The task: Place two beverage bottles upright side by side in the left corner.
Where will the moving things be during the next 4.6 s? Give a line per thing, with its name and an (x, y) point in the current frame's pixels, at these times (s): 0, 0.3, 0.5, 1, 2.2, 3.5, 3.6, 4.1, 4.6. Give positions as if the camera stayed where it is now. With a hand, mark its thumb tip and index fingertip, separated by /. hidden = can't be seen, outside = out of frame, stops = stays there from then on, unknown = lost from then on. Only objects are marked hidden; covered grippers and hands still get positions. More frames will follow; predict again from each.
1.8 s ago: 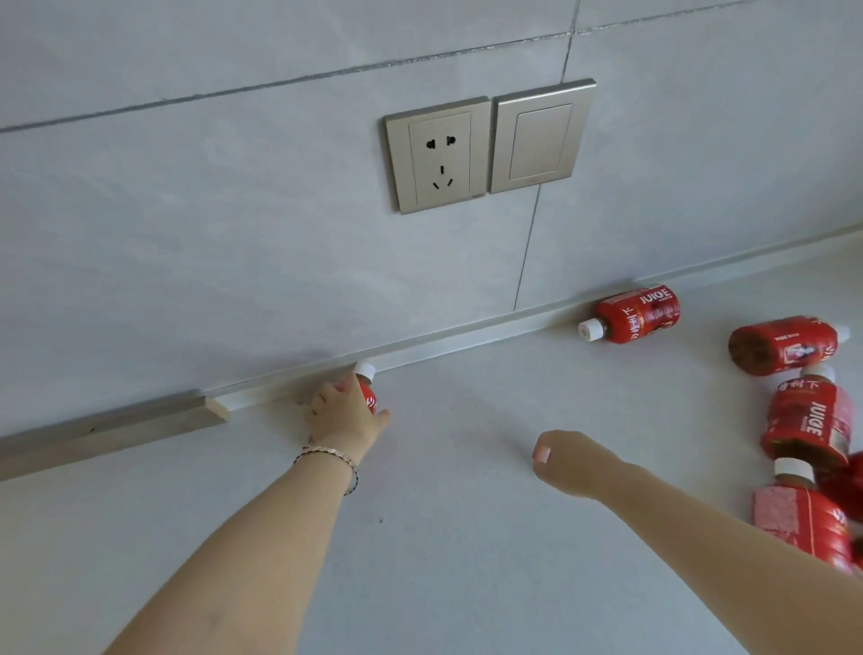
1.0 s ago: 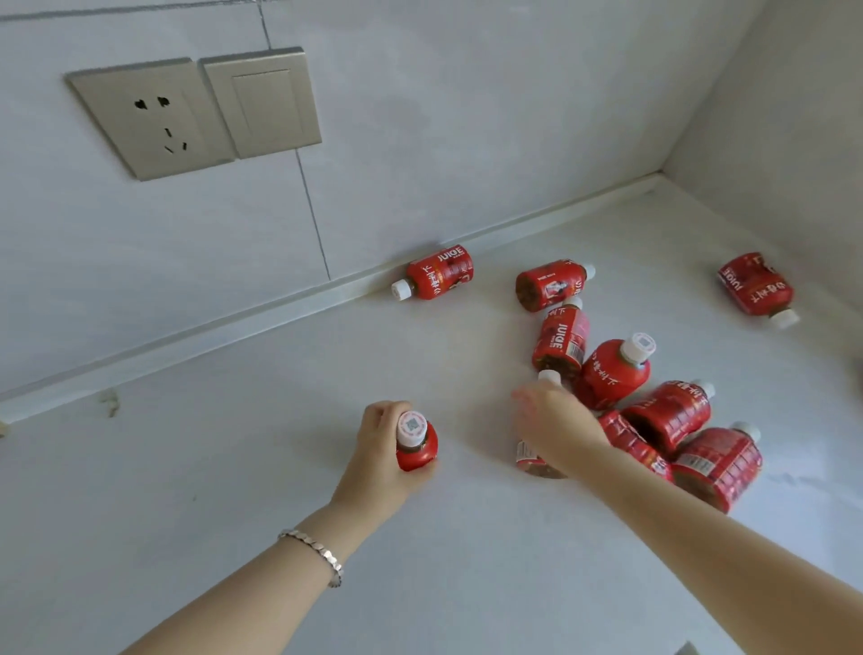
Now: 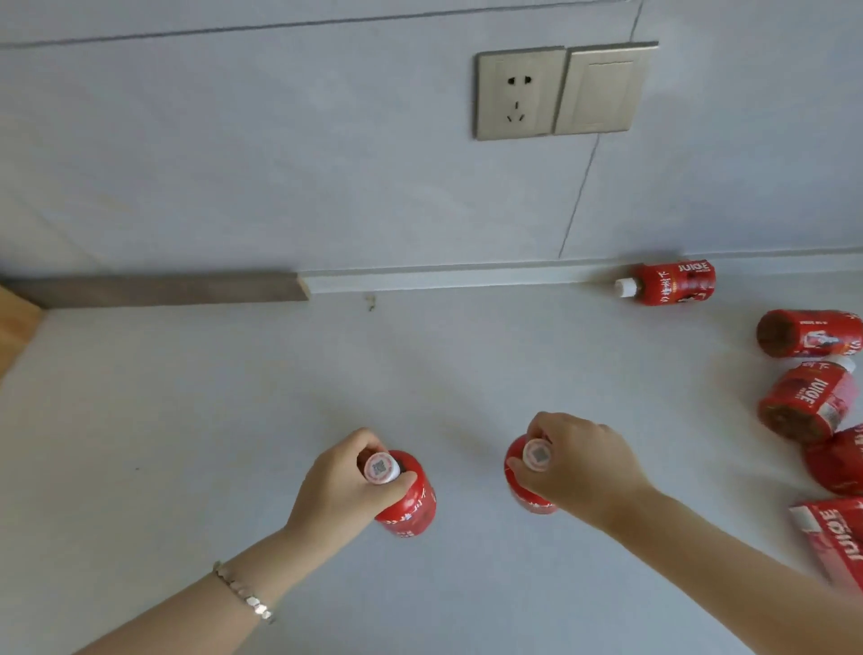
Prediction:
red juice bottle: (401, 493) (146, 491) (16, 454) outside hidden hidden hidden hidden outside
red juice bottle: (531, 474) (291, 458) (170, 455) (72, 335) hidden hidden hidden hidden (75, 323)
red juice bottle: (833, 537) (833, 537) (833, 537) (833, 537) (833, 537) (846, 567) (836, 572) (543, 459) (60, 420)
red juice bottle: (839, 459) (839, 459) (839, 459) (839, 459) (839, 459) outside outside (721, 509) (182, 418)
left hand: (410, 476)/(384, 471) (164, 469)/(127, 469) (40, 432)/outside outside (444, 437)/(442, 441) (850, 595)/outside (852, 607)/(861, 542) (552, 507)/(548, 443) (124, 450)/(97, 410)
right hand: (511, 452)/(527, 444) (238, 439)/(265, 429) (106, 430)/(134, 421) (16, 322)/(47, 310) (570, 502)/(579, 488) outside outside (690, 493)/(717, 472) (207, 403)/(225, 385)

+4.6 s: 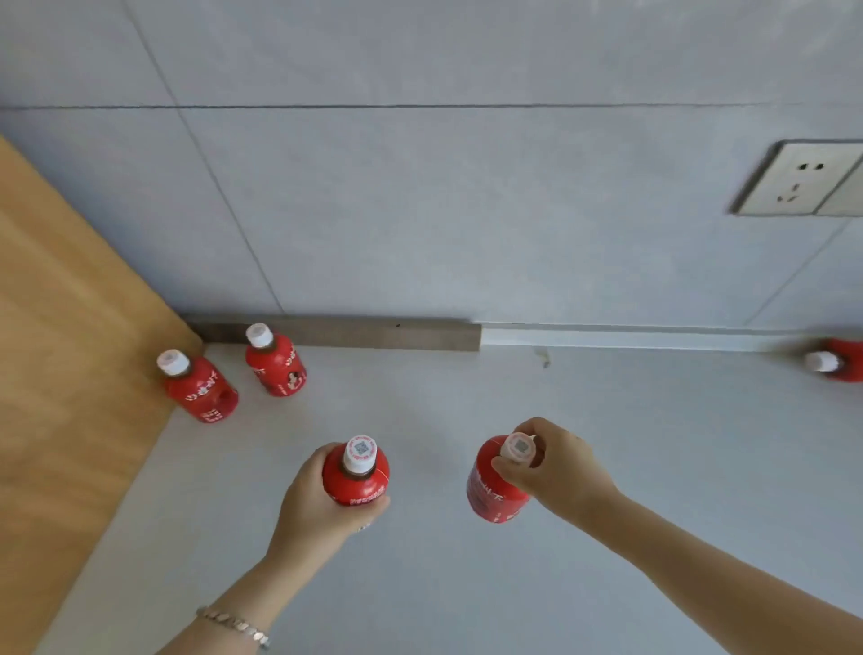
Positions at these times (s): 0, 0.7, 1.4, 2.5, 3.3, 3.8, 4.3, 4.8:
red juice bottle: (356, 473) (259, 413) stops
red juice bottle: (499, 479) (339, 373) stops
red juice bottle: outside outside outside outside outside outside (850, 581) (376, 512)
red juice bottle: hidden hidden hidden outside outside outside outside (473, 491)
left hand: (384, 507)/(364, 461) (282, 422)/(251, 396) (429, 496)/(419, 505) outside outside outside outside (390, 501)/(357, 509)
right hand: (493, 462)/(507, 443) (336, 378)/(343, 369) (546, 514)/(539, 498) outside outside outside outside (466, 467)/(475, 448)

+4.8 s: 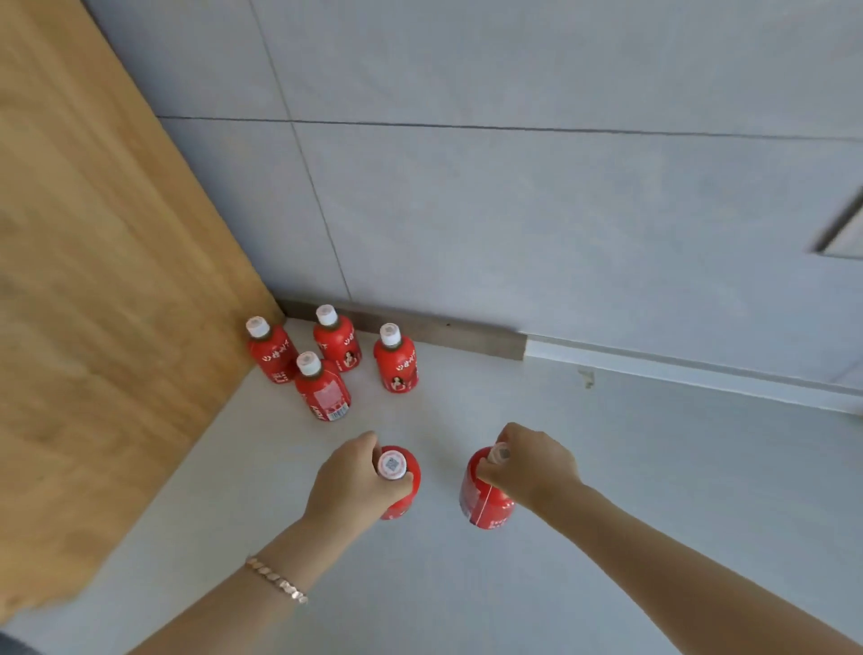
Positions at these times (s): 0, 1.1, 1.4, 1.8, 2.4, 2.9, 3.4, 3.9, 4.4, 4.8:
red juice bottle: (395, 482) (324, 422) stops
red juice bottle: (488, 488) (386, 394) stops
red juice bottle: outside outside outside outside outside outside outside (758, 577) (279, 496) (172, 476)
red juice bottle: outside outside outside outside outside outside outside outside (405, 502) (238, 415)
left hand: (405, 472)/(375, 470) (402, 448)/(402, 451) (625, 508)/(630, 520) outside outside outside outside (746, 542)/(715, 556) (290, 465)/(259, 481) (183, 452)/(147, 476)
right hand: (480, 460)/(494, 446) (491, 466)/(490, 461) (754, 558)/(741, 547) outside outside outside outside outside (387, 472)/(407, 453) (233, 401)/(249, 386)

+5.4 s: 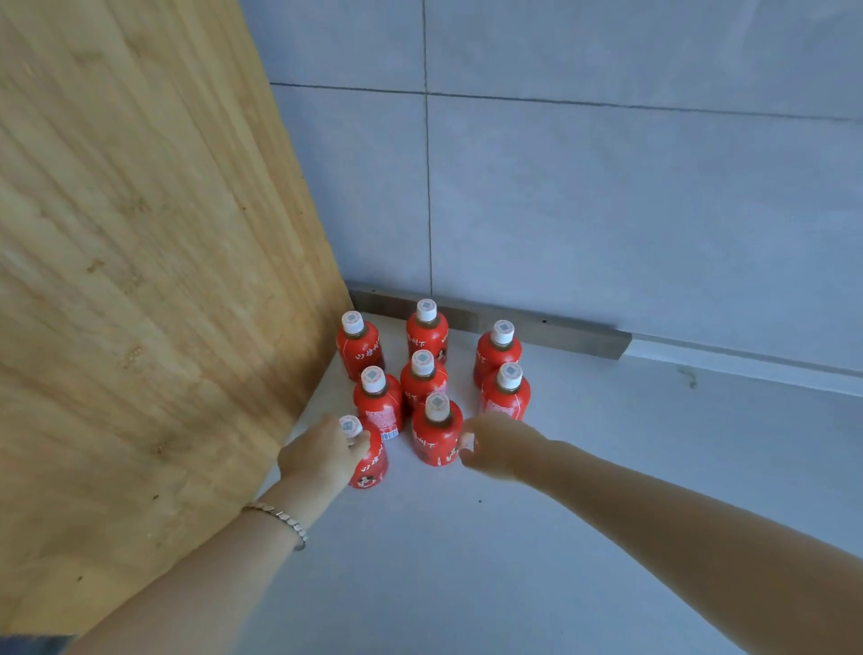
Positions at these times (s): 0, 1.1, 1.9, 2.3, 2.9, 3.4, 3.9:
left hand: (365, 424)/(344, 434) outside outside outside outside outside outside/(862, 653)
right hand: (461, 446)/(461, 442) outside outside outside outside outside outside

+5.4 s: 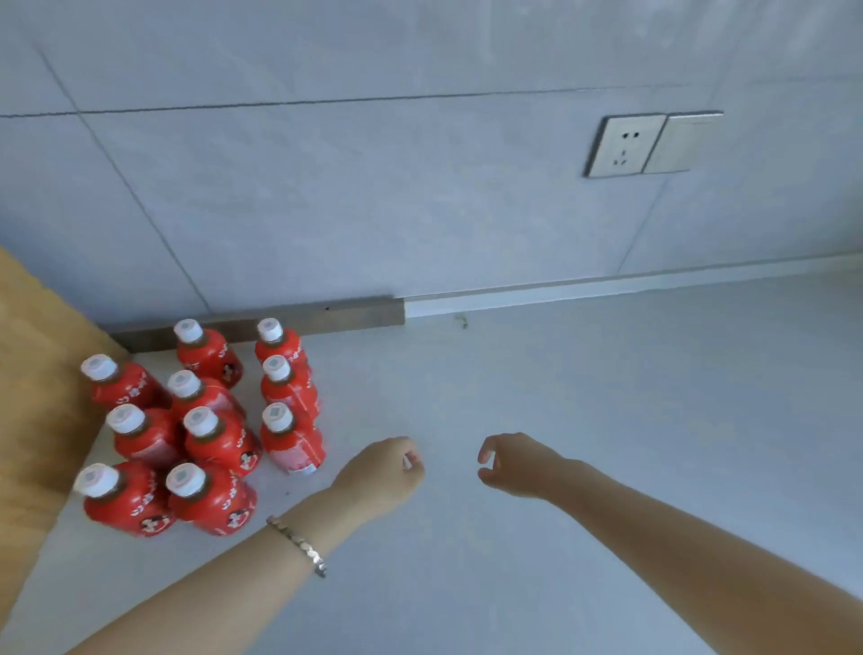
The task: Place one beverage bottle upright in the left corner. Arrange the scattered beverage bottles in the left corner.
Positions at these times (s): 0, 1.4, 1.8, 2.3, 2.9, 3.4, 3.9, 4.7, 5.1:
red juice bottle: (124, 385) (124, 385) (124, 385) (124, 385) (124, 385) (124, 385) (124, 385) (122, 379) (147, 377)
red juice bottle: hidden outside outside outside outside (638, 511) (408, 462) (343, 423) (343, 423)
left hand: (415, 463)/(419, 470) outside outside outside outside (487, 550)/(492, 570) (207, 589)/(205, 602) (95, 361)/(74, 356) (121, 348)/(117, 349)
right hand: (481, 467)/(478, 458) outside outside outside outside (621, 480)/(617, 454) (393, 431)/(408, 418) (235, 332)/(247, 327) (179, 338)/(206, 313)

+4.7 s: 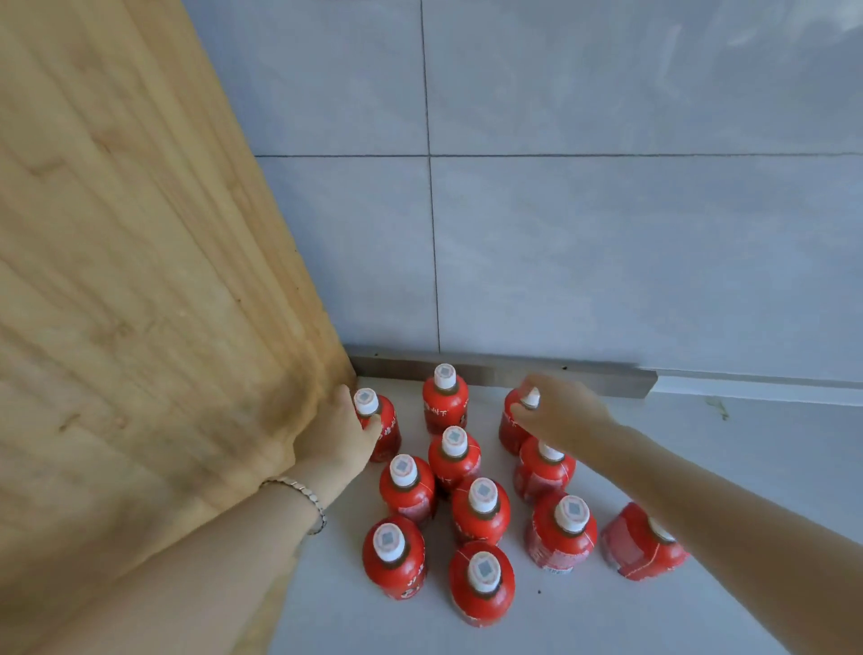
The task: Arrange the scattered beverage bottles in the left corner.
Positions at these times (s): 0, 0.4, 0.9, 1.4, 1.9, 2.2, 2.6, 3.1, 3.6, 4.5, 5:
red juice bottle: (375, 421) (378, 414) (369, 371) (361, 363) stops
red juice bottle: (445, 400) (440, 401) (402, 373) (404, 373) (413, 376) (414, 375) (414, 376) (404, 370) stops
red juice bottle: (454, 459) (454, 459) (454, 459) (454, 459) (454, 459) (454, 459) (455, 454) (491, 383) stops
red juice bottle: (522, 419) (522, 419) (522, 419) (522, 419) (483, 397) (449, 380) stops
red juice bottle: (480, 509) (480, 509) (480, 509) (480, 509) (480, 509) (480, 509) (480, 509) (480, 509) (474, 510) (398, 414) (403, 412)
red juice bottle: (407, 486) (407, 486) (407, 486) (407, 486) (407, 486) (407, 486) (407, 486) (407, 486) (411, 485) (356, 406) (344, 399)
left hand: (373, 407)/(348, 395) (374, 387)/(366, 386) (377, 370)/(356, 345) (375, 371)/(369, 330) (415, 364)/(411, 342) (416, 365)/(412, 344) (417, 366)/(411, 340) (403, 416)/(395, 433) (427, 469)/(403, 452) (348, 414)/(336, 371) (409, 396)/(397, 379)
right hand: (516, 401)/(519, 394) (429, 386)/(447, 360) (398, 358)/(407, 351) (449, 378)/(444, 358) (473, 373)/(487, 367) (440, 364)/(452, 346) (449, 439)/(454, 422) (490, 361)/(499, 361) (454, 507)/(463, 472) (381, 422)/(411, 387) (508, 420)/(527, 391)

